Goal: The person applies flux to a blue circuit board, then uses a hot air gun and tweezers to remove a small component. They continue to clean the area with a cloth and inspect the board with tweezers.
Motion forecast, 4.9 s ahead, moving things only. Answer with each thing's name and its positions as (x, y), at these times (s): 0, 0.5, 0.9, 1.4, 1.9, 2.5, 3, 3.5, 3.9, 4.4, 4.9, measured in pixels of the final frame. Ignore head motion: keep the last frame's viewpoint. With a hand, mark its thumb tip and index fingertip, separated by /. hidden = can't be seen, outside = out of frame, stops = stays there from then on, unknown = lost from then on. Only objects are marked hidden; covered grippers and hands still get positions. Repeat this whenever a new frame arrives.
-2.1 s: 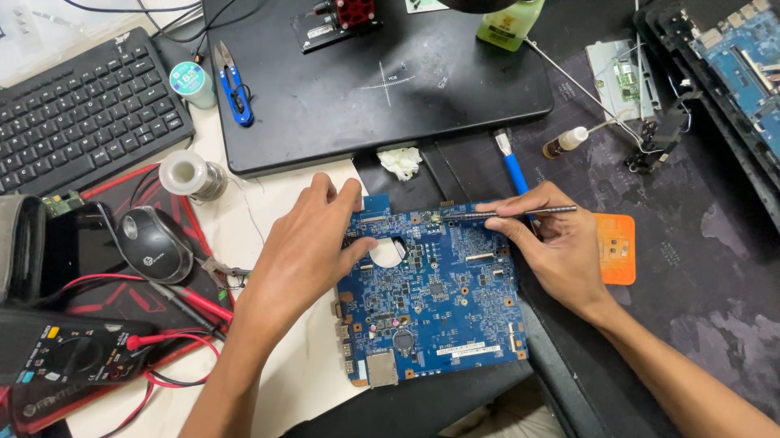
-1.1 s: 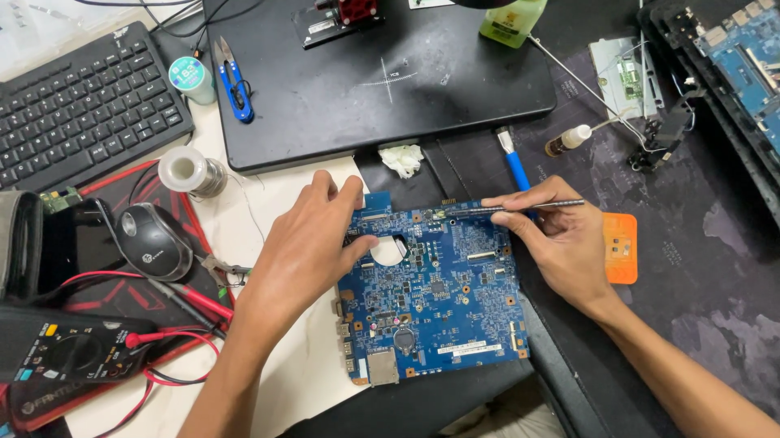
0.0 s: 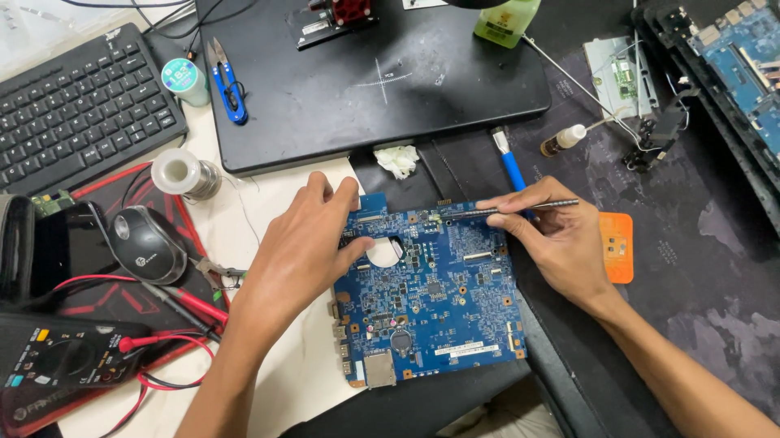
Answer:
metal tweezers: (509, 211) (504, 204) (504, 217) (519, 201) (524, 205) (505, 217) (598, 235) (568, 252) (565, 251) (669, 24) outside
small yellowish cotton wad: (435, 219) (431, 210) (431, 223) (454, 233) (479, 235) (463, 237) (448, 222) (452, 231) (450, 234) (545, 26) outside
left hand: (370, 244)/(348, 200) (369, 244)/(349, 200) (369, 243)/(348, 199) (368, 244)/(347, 203) (373, 239)/(352, 200) (458, 257)/(447, 234) (436, 230)/(426, 216) (438, 235)/(430, 223) (437, 238)/(430, 225) (416, 213)/(407, 180) (406, 227)/(387, 206)
right hand: (499, 216)/(506, 206) (493, 212)/(501, 203) (495, 223)/(503, 215) (518, 206)/(522, 197) (536, 197)/(528, 200) (518, 208)/(504, 213) (572, 235)/(610, 221) (536, 259)/(567, 240) (536, 254)/(564, 238) (635, 21)/(668, 16) outside

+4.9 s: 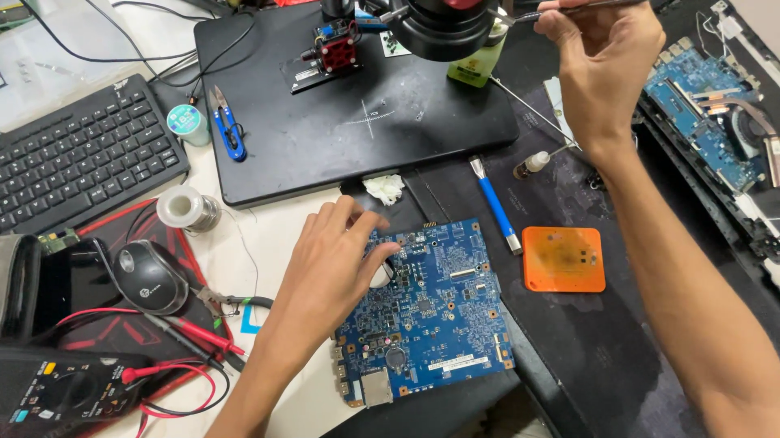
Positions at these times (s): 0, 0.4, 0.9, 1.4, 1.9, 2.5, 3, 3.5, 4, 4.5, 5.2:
metal tweezers: (583, 7) (547, 114) (489, 236) (491, 230) (484, 227) (485, 235) (493, 237) (490, 224) (478, 233) (490, 231) (488, 233)
small yellowish cotton wad: (507, 21) (458, 124) (422, 246) (424, 239) (419, 237) (419, 247) (425, 247) (421, 231) (412, 240) (424, 240) (423, 241)
left hand: (396, 249)/(378, 230) (381, 253)/(368, 226) (372, 255)/(370, 224) stops
right hand: (553, 11)/(564, 5) (528, 120)/(546, 113) (480, 242)/(486, 234) (482, 238)/(488, 230) (473, 235)/(479, 227) (476, 240)/(483, 232) (485, 241)/(492, 234) (480, 232)/(485, 224) (467, 239)/(474, 231) (482, 241)/(488, 232) (480, 240)/(486, 231)

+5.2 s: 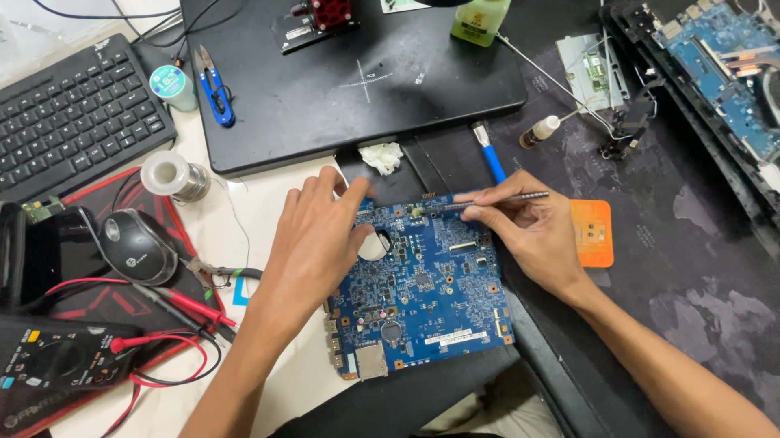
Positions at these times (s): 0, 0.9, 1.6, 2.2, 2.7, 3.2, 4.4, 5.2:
metal tweezers: (486, 202) outside outside outside outside outside (592, 245) (592, 245)
small yellowish cotton wad: (418, 211) outside hidden hidden hidden hidden hidden hidden
crumpled white tissue: (381, 157) (381, 157) (381, 157) (381, 157) (381, 157) (381, 157) (381, 157) (380, 173)
left hand: (369, 229)/(366, 192) outside outside outside outside outside (337, 214)/(328, 185) (342, 220)/(329, 175)
right hand: (478, 209)/(483, 199) outside outside outside outside outside (389, 188)/(387, 169) (404, 204)/(392, 185)

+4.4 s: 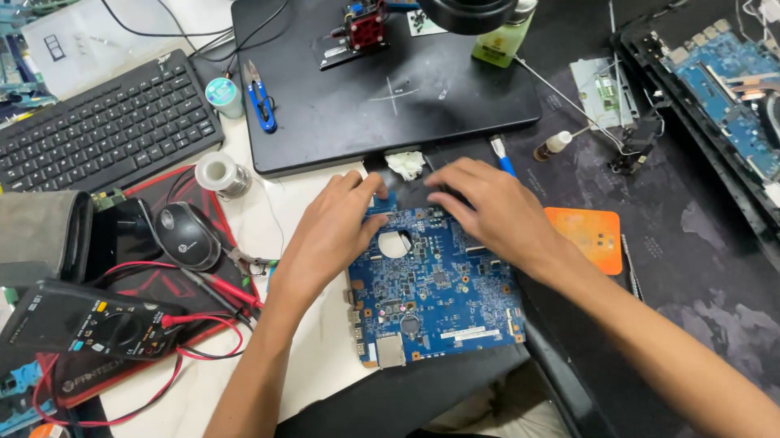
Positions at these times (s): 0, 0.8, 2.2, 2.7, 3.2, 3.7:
crumpled white tissue: (406, 164) (423, 189) (393, 176) (388, 157) (410, 160) (410, 160)
left hand: (385, 221)/(380, 196) (389, 227)/(381, 188) (387, 229)/(381, 192) (381, 229)/(378, 194) (392, 232)/(392, 196) (373, 239)/(360, 217)
right hand: (435, 200)/(433, 184) (445, 216)/(436, 198) (412, 194)/(404, 179) (395, 165)/(410, 162) (554, 207)/(544, 181) (448, 252)/(458, 246)

